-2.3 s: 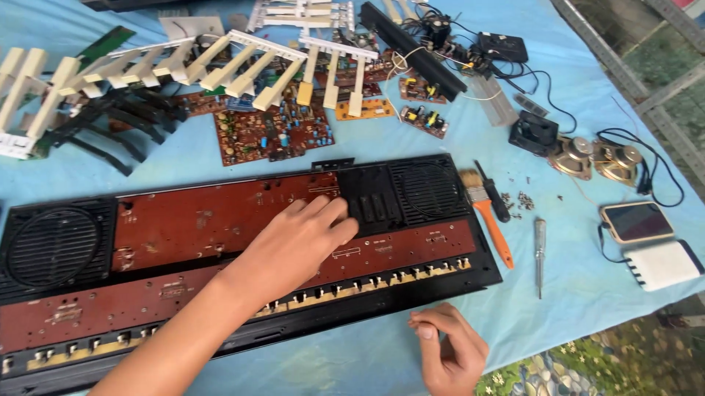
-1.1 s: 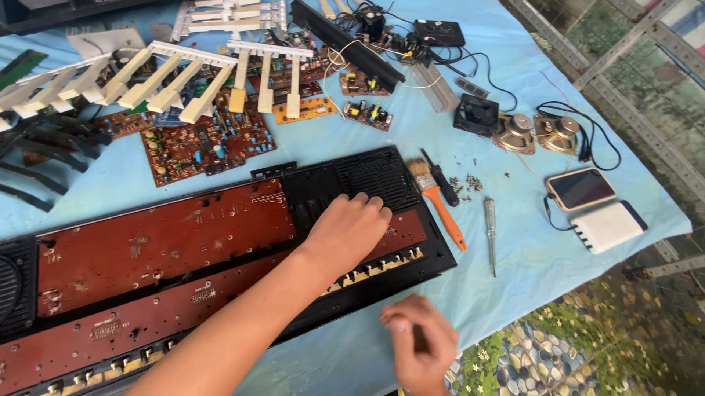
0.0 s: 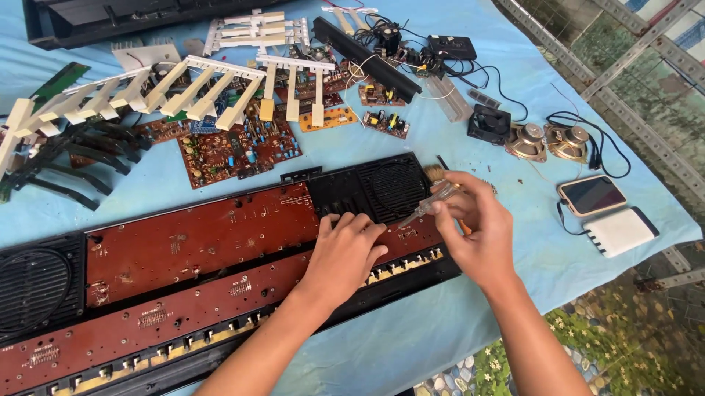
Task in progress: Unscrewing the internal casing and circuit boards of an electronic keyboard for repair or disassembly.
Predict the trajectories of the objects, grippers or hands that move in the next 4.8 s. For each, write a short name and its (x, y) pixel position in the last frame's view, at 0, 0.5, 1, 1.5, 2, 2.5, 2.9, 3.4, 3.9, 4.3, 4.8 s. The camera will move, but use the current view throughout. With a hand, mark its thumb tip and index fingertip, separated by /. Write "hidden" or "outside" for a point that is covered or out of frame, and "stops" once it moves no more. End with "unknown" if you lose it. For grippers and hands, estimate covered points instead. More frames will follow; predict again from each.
clear-handled tester screwdriver: (430, 204) (415, 204) (406, 212) (404, 220) (413, 223) (406, 223) (406, 222) (462, 203) (543, 251) (527, 239) (535, 240)
left hand: (380, 251)/(382, 231) (382, 251)/(380, 234) (381, 251)/(379, 234) (379, 252)/(377, 235) (380, 251)/(377, 235) (378, 253)/(376, 236) (378, 252)/(377, 235) (379, 248)/(381, 230) (373, 242)/(381, 235) (377, 229)/(383, 228) (376, 255)/(374, 246)
right hand: (441, 206)/(448, 178) (426, 201)/(427, 173) (414, 210)/(416, 184) (408, 216)/(428, 211) (407, 221)/(420, 217) (401, 222)/(422, 217) (410, 223)/(422, 217) (472, 212)/(477, 202) (564, 262)/(560, 262) (549, 249)/(545, 251) (555, 249)/(552, 251)

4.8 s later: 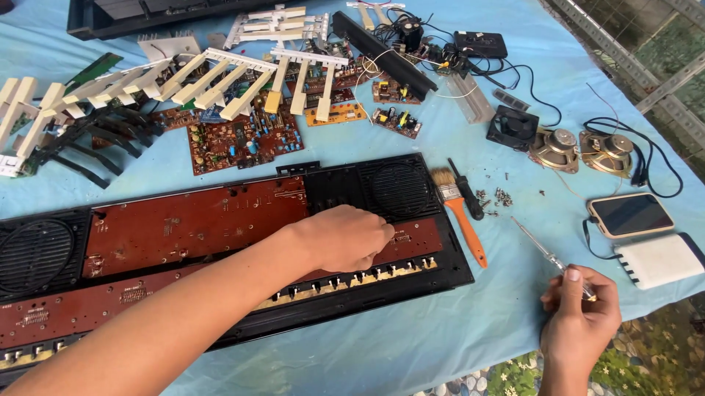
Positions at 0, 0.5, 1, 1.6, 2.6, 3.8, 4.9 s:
clear-handled tester screwdriver: (552, 259) (554, 258) (548, 254) (545, 255) (546, 260) (393, 239) (377, 238)
left hand: (368, 255)/(368, 245) (376, 244)/(378, 252) (375, 237)/(380, 251) (361, 235)/(365, 247) (355, 243)/(367, 255) (350, 277)/(361, 256) (351, 277)/(360, 254)
right hand: (574, 271)/(571, 273) (577, 269)/(574, 274) (569, 262)/(566, 269) (568, 265)/(564, 270) (567, 273)/(565, 272) (405, 237)/(402, 232) (376, 220)/(382, 220)

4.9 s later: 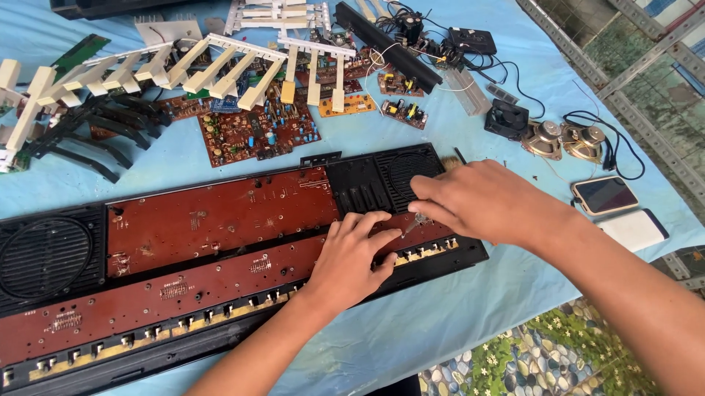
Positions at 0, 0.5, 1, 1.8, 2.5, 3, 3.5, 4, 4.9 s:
clear-handled tester screwdriver: (422, 218) (425, 213) (416, 233) (428, 217) (427, 216) (429, 223) (419, 229) (414, 231) (428, 234)
right hand: (423, 201)/(424, 202) (434, 201)/(433, 200) (414, 211)/(430, 210) (438, 201)/(446, 209) (433, 200)/(443, 211) (439, 224)/(436, 216) (429, 219)/(434, 204) (427, 225)/(427, 215) (446, 236)/(442, 231)

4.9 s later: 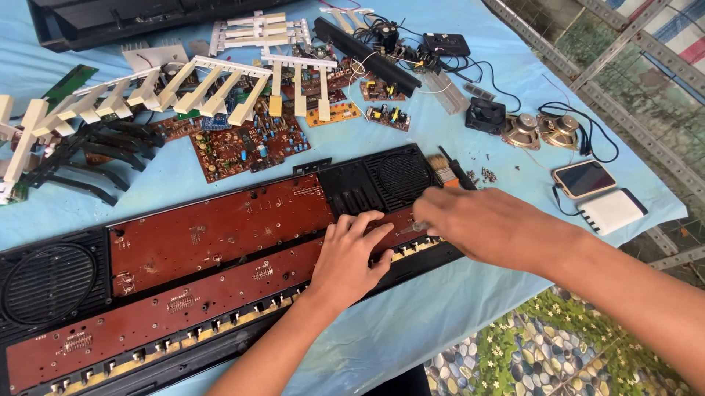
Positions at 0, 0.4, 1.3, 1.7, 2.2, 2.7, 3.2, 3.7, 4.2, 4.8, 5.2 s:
clear-handled tester screwdriver: (420, 225) (409, 229) (414, 228) (416, 224) (417, 228) (415, 228) (412, 228) (405, 233) (406, 228) (401, 235) (406, 230)
right hand: (436, 226)/(432, 222) (419, 225)/(422, 226) (423, 229)/(431, 222) (423, 224)/(430, 226) (424, 230)/(432, 229) (421, 228)/(431, 231) (421, 220)/(435, 227) (410, 235)/(415, 221) (415, 217)/(422, 214) (407, 228)/(412, 221) (412, 219)/(424, 219)

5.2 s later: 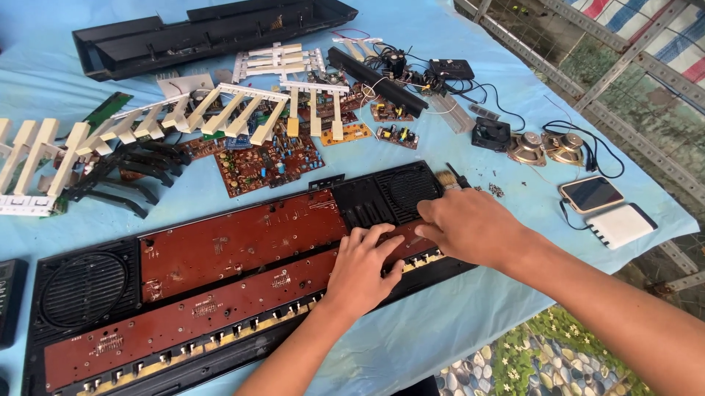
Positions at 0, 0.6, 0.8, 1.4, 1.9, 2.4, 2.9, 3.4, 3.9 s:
right hand: (423, 228)/(434, 229) (411, 237)/(418, 233) (418, 227)/(425, 229) (430, 238)/(433, 230) (424, 233)/(452, 232) (439, 227)/(452, 238) (434, 245)/(448, 239) (423, 247)/(446, 242) (443, 224)/(453, 237)

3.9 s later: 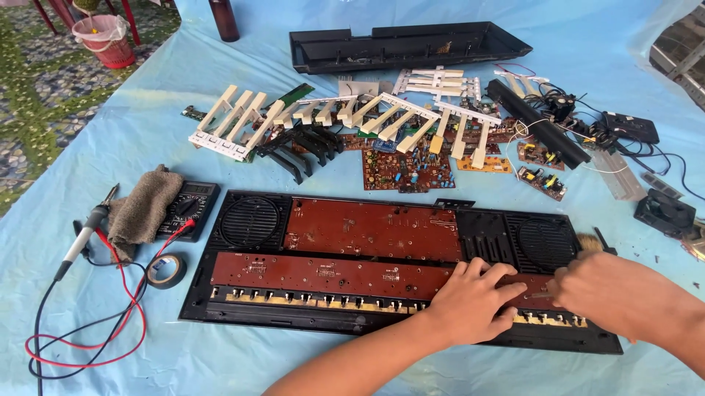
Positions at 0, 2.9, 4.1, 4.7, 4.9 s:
left hand: (512, 309)/(523, 285) (507, 271)/(497, 273) (517, 312)/(524, 288) (508, 312)/(520, 290) (507, 313)/(520, 290)
right hand: (580, 288)/(588, 307) (521, 266)/(537, 259) (539, 298)/(567, 302) (538, 294)/(562, 297) (539, 296)/(566, 306)

